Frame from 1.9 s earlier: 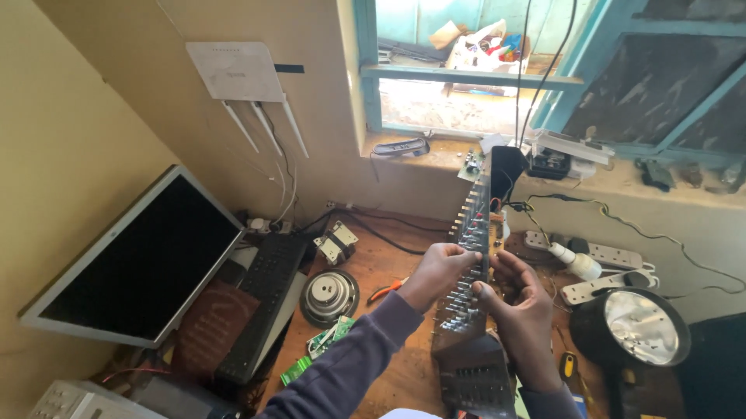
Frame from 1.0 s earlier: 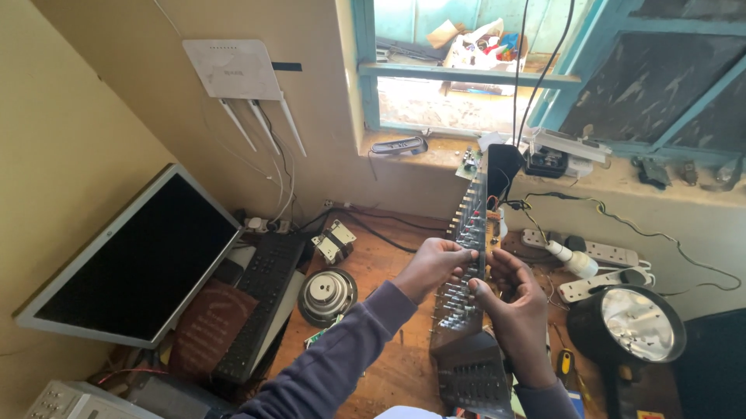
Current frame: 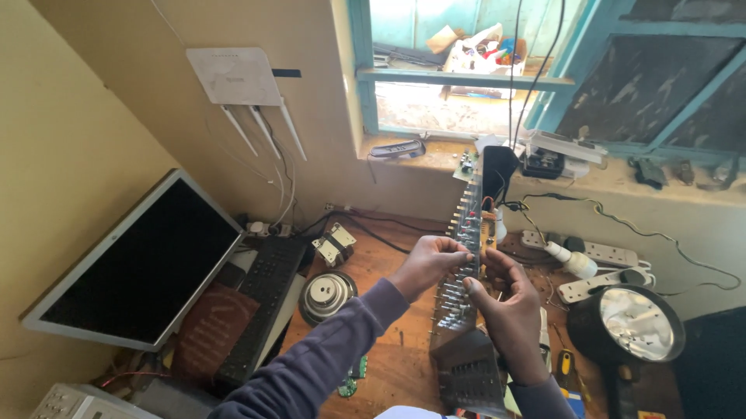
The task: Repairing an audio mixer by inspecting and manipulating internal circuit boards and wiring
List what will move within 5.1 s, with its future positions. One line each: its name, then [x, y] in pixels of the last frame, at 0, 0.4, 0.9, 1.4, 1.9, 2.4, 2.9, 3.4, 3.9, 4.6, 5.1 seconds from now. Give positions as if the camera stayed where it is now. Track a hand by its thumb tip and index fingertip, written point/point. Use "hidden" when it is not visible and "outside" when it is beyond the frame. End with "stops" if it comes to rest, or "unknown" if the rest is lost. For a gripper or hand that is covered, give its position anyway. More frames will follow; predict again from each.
open audio mixer with circuit boards: [473, 270] [473, 272] [473, 272] [476, 276] [471, 285] [474, 277] [474, 273] [478, 271] [486, 270] stops
left hand: [474, 255]/[467, 257] [471, 260]/[469, 255] [471, 258]/[467, 258] [472, 260]/[467, 260] [465, 269]/[460, 247] [464, 266]/[460, 244] [462, 266]/[460, 244] [463, 265]/[461, 246] [472, 263]/[469, 246] stops
right hand: [467, 281]/[486, 250] [467, 282]/[486, 252] [466, 282]/[483, 252] [467, 284]/[486, 254] [546, 296]/[558, 283] [524, 377]/[525, 368] [541, 378]/[541, 368] [540, 353]/[537, 347] [542, 354]/[543, 347] [540, 361]/[537, 356] [536, 373]/[532, 368]

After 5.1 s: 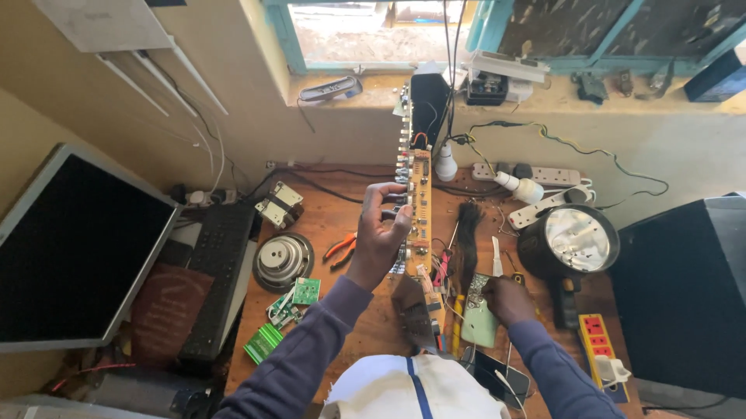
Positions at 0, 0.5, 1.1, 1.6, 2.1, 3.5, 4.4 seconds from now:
open audio mixer with circuit boards: [420, 214] [413, 217] [407, 223] [402, 229] [404, 232] [383, 220] [396, 218]
small metal screw: hidden hidden [450, 220] [411, 214] [408, 211] [376, 212] [386, 211]
left hand: [407, 207]/[403, 190] [406, 211]/[402, 192] [402, 213]/[409, 206] [403, 212]/[407, 210] [404, 217]/[403, 210] [373, 212]/[375, 215] [384, 213]/[386, 214]
right hand: [488, 296]/[484, 292] [484, 293]/[488, 293] [449, 227]/[454, 223] [412, 224]/[414, 213] [406, 217]/[411, 204] [388, 240]/[400, 203] [394, 238]/[403, 202]

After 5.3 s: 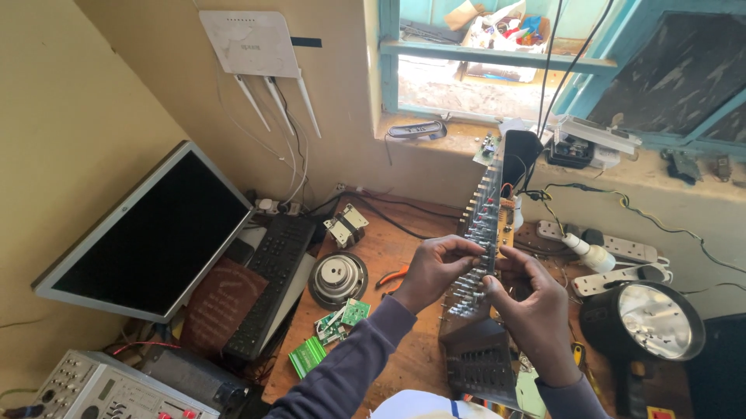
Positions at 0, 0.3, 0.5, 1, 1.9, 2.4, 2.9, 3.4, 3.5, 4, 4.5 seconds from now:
left hand: [479, 261]/[483, 252] [483, 264]/[479, 242] [479, 256]/[478, 241] [473, 250]/[472, 239] [486, 262]/[490, 253] [486, 264]/[485, 251] [482, 257]/[483, 252] [483, 248]/[473, 260] [488, 249]/[482, 262] [489, 259]/[486, 258] [492, 259]/[487, 254]

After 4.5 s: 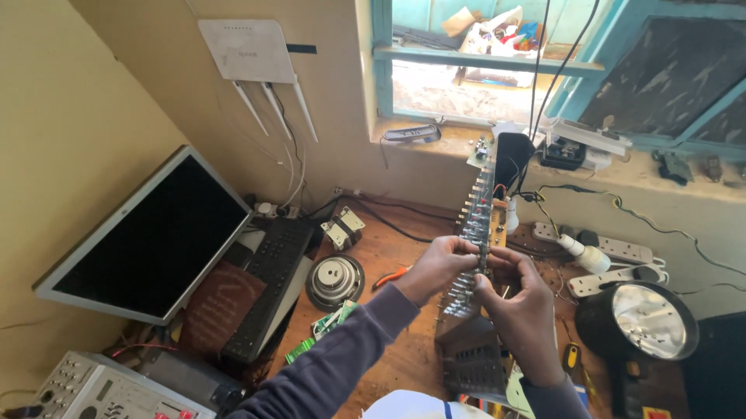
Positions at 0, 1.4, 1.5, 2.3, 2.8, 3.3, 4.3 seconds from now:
left hand: [482, 258]/[477, 253] [482, 257]/[479, 254] [480, 260]/[479, 254] [480, 262]/[478, 255] [478, 263]/[478, 257] [459, 273]/[463, 265] [475, 274]/[471, 274]
right hand: [479, 280]/[490, 251] [481, 280]/[491, 254] [482, 281]/[495, 254] [481, 283]/[491, 255] [481, 283]/[490, 260] [484, 285]/[493, 266] [567, 298]/[563, 285]

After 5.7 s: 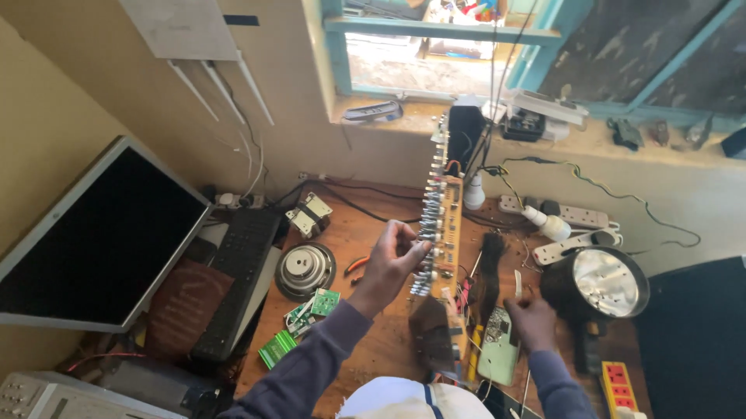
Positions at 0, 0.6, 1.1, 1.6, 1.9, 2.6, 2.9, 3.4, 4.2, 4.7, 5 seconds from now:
left hand: [428, 244]/[417, 240] [421, 211]/[427, 208] [428, 210]/[432, 210] [428, 213]/[429, 219] [425, 210]/[423, 219] [436, 215]/[434, 214] [443, 217]/[444, 207] [438, 219]/[430, 196] [443, 206]/[431, 227] [439, 215]/[446, 213] [435, 204]/[434, 209]
right hand: [508, 299]/[512, 309] [428, 210]/[421, 204] [433, 211]/[424, 206] [430, 226]/[454, 197] [434, 236]/[446, 211] [444, 234]/[455, 208] [448, 234]/[459, 206] [445, 236]/[464, 207] [453, 236]/[465, 208] stops

